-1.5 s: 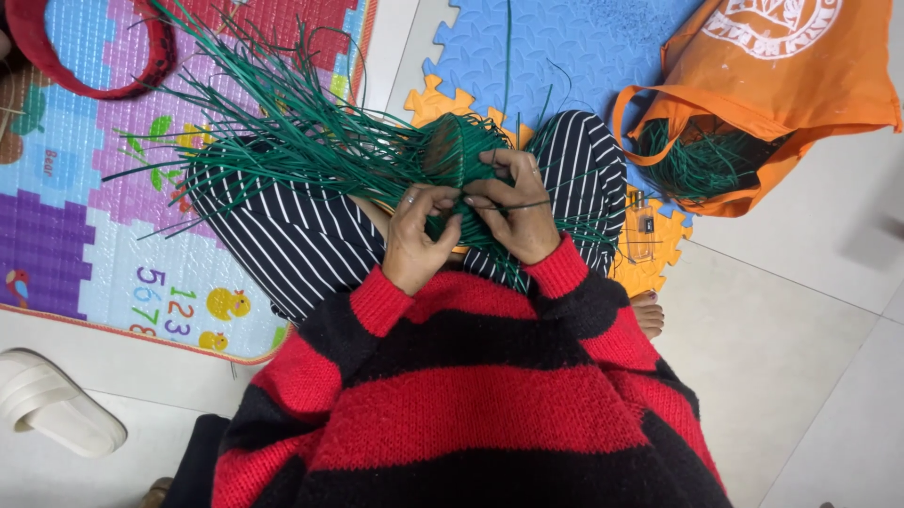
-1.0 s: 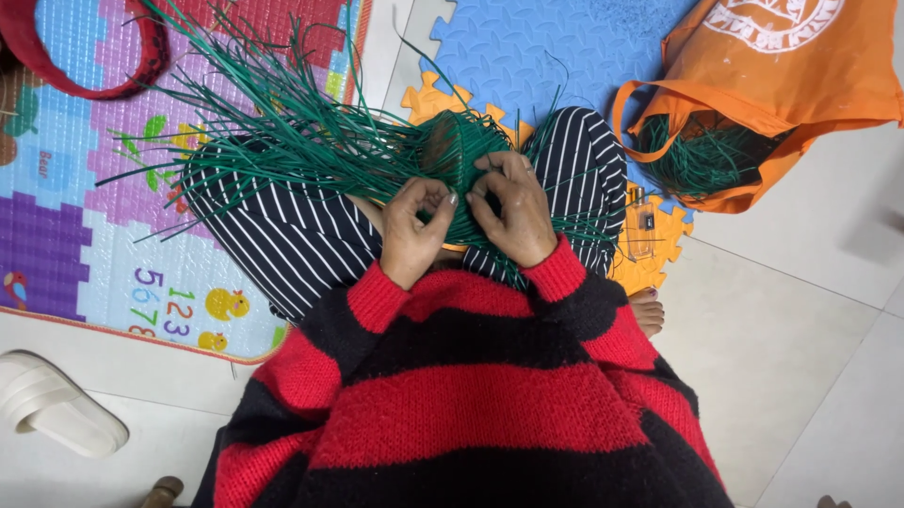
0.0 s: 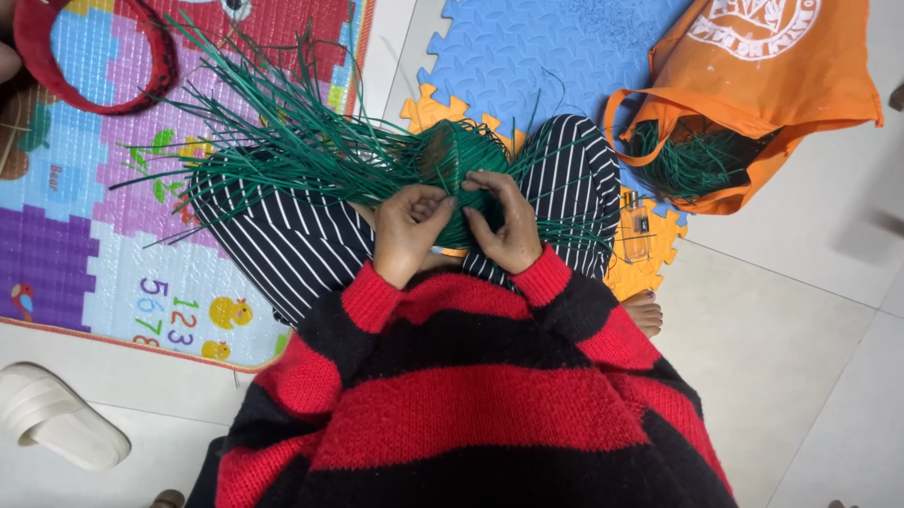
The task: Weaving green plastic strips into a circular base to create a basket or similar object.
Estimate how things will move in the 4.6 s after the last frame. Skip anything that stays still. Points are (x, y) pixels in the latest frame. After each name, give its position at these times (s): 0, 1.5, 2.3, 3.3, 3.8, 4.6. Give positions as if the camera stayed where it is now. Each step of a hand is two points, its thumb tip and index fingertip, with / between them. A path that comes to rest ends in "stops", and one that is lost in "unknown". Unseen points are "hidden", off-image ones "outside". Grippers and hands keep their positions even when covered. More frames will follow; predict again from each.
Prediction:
left hand: (451, 206)/(445, 201) (450, 200)/(450, 191) (396, 121)/(394, 110) (455, 210)/(447, 208) (442, 205)/(440, 200) (442, 210)/(441, 208)
right hand: (465, 207)/(471, 175) (450, 210)/(460, 191) (450, 209)/(461, 193) (464, 207)/(456, 198) (466, 212)/(459, 204) (464, 232)/(455, 219)

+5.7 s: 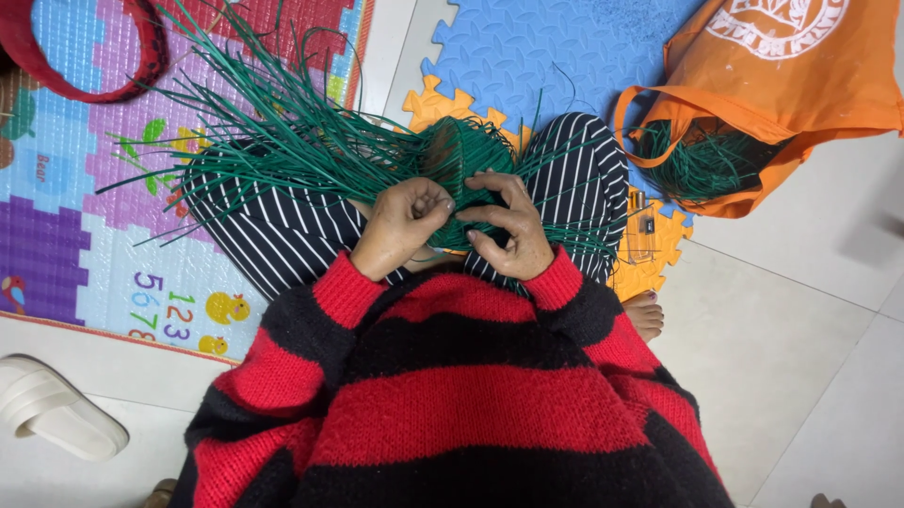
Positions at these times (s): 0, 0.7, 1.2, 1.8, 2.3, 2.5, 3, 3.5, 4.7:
left hand: (447, 210)/(446, 207) (450, 200)/(450, 200) (457, 195)/(450, 203) (456, 207)/(448, 205) (437, 197)/(447, 192) (437, 228)/(450, 196) (453, 202)/(461, 191) (451, 202)/(453, 201) (443, 205)/(444, 191)
right hand: (467, 228)/(456, 216) (468, 204)/(467, 197) (473, 203)/(475, 199) (466, 203)/(469, 203) (514, 184)/(521, 185) (525, 178)/(531, 179) (460, 217)/(479, 204) (473, 216)/(467, 211) (482, 208)/(485, 206)

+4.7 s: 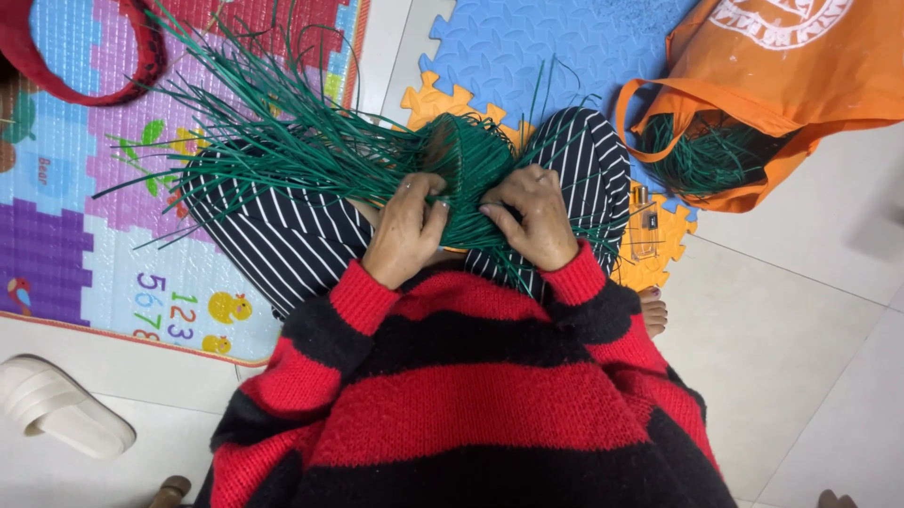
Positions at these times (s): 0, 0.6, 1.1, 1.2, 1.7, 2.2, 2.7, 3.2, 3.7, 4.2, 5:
green woven basket with loose strips: (460, 172) (462, 173) (462, 173) (461, 174) (455, 173) (457, 177) (457, 172) (447, 176) (443, 180) (458, 180) (445, 184)
left hand: (442, 204)/(443, 189) (446, 203)/(442, 196) (457, 199)/(445, 197) (450, 193)/(445, 200) (442, 187)/(443, 195) (439, 187)/(444, 194) (460, 189)/(446, 193) (409, 237)/(394, 221) (416, 171)/(385, 159) (334, 147)/(350, 162) (479, 248)/(436, 152)
right hand: (482, 206)/(485, 204) (563, 168)/(565, 168) (486, 213)/(519, 134) (441, 247)/(480, 145) (453, 185)/(464, 145) (476, 193)/(488, 175) (474, 195)/(489, 181) (468, 215)/(462, 91) (433, 221)/(414, 137) (389, 223)/(368, 154) (449, 158)/(441, 169)

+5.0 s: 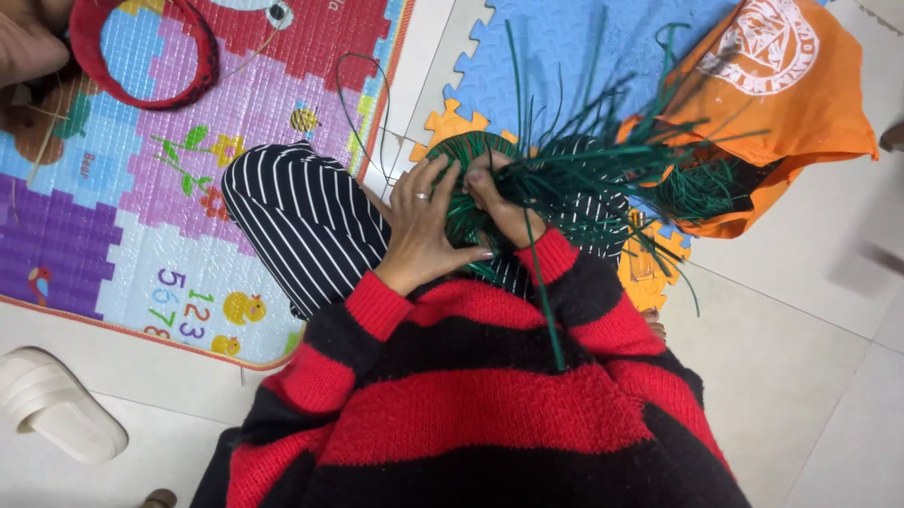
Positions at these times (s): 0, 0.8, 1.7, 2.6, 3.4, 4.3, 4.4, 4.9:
green woven basket with loose strips: (466, 195) (461, 198) (466, 202) (465, 203) (475, 217) (461, 199) stops
left hand: (495, 254)/(460, 165) (474, 215)/(455, 204) (523, 215)/(490, 177) (522, 170)/(508, 141) (541, 185)/(539, 159) (562, 185)/(572, 153) (591, 210)/(610, 164) (491, 231)/(466, 134)
right hand: (471, 172)/(462, 183) (491, 182)/(483, 179) (504, 194)/(505, 189) (482, 199)/(483, 186) (589, 139)/(633, 102) (439, 226)/(483, 165) (440, 190)/(463, 170) (504, 142)/(500, 161)

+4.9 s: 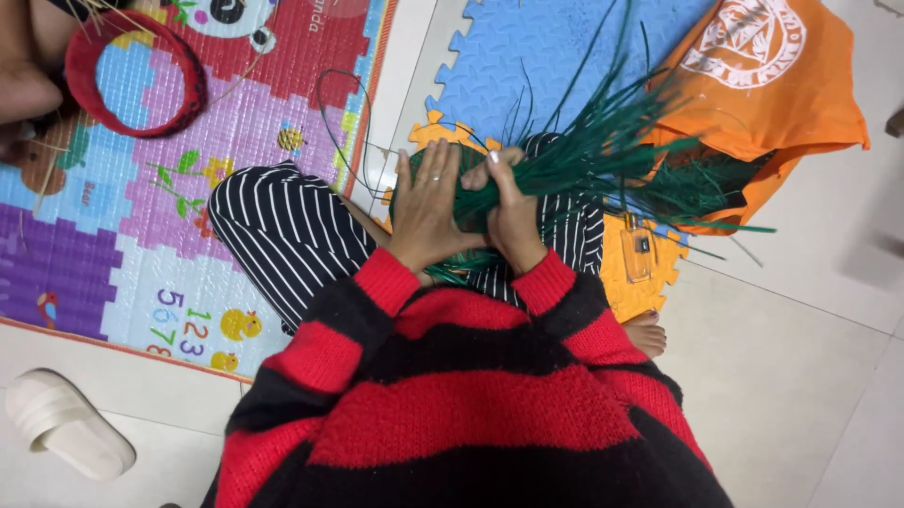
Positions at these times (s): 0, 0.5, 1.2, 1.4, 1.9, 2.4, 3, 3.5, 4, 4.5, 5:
green woven basket with loose strips: (452, 206) (465, 208) (461, 212) (458, 211) (457, 214) (459, 212) (456, 211) (470, 211) (478, 211) (477, 208) (475, 218)
left hand: (489, 241)/(458, 151) (509, 197)/(489, 211) (501, 202)/(489, 218) (509, 201)/(486, 208) (498, 199)/(484, 209) (517, 192)/(498, 210) (485, 216)/(487, 194) (500, 208)/(502, 176) (475, 180)/(473, 178) (498, 259)/(483, 258) (519, 184)/(483, 182)
right hand: (491, 156)/(489, 173) (485, 171)/(506, 119) (507, 172)/(504, 158) (511, 157)/(509, 144) (527, 124)/(532, 114) (531, 235)/(562, 195) (482, 224)/(470, 212) (518, 183)/(514, 182) (503, 172)/(512, 184) (485, 228)/(480, 230) (514, 246)/(513, 251)

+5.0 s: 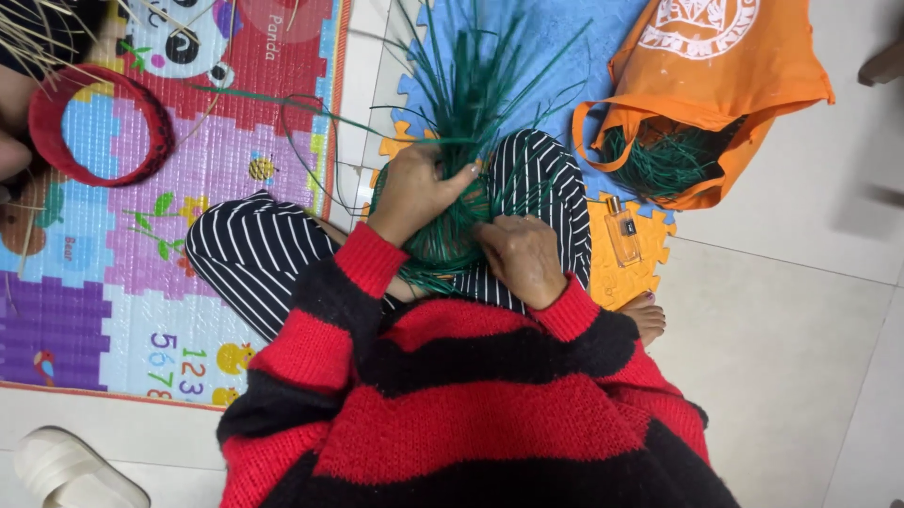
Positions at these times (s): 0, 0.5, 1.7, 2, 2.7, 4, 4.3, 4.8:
left hand: (477, 176)/(442, 178) (472, 171)/(442, 178) (456, 218)/(454, 214) (460, 223)/(451, 209) (447, 205)/(448, 198) (447, 192)/(439, 172) (447, 192)/(446, 180) (447, 192)/(448, 183)
right hand: (480, 239)/(480, 244) (470, 234)/(470, 221) (460, 238)/(467, 231) (459, 237)/(463, 233) (476, 196)/(462, 188) (462, 182)/(449, 162) (462, 183)/(450, 163) (465, 186)/(458, 178)

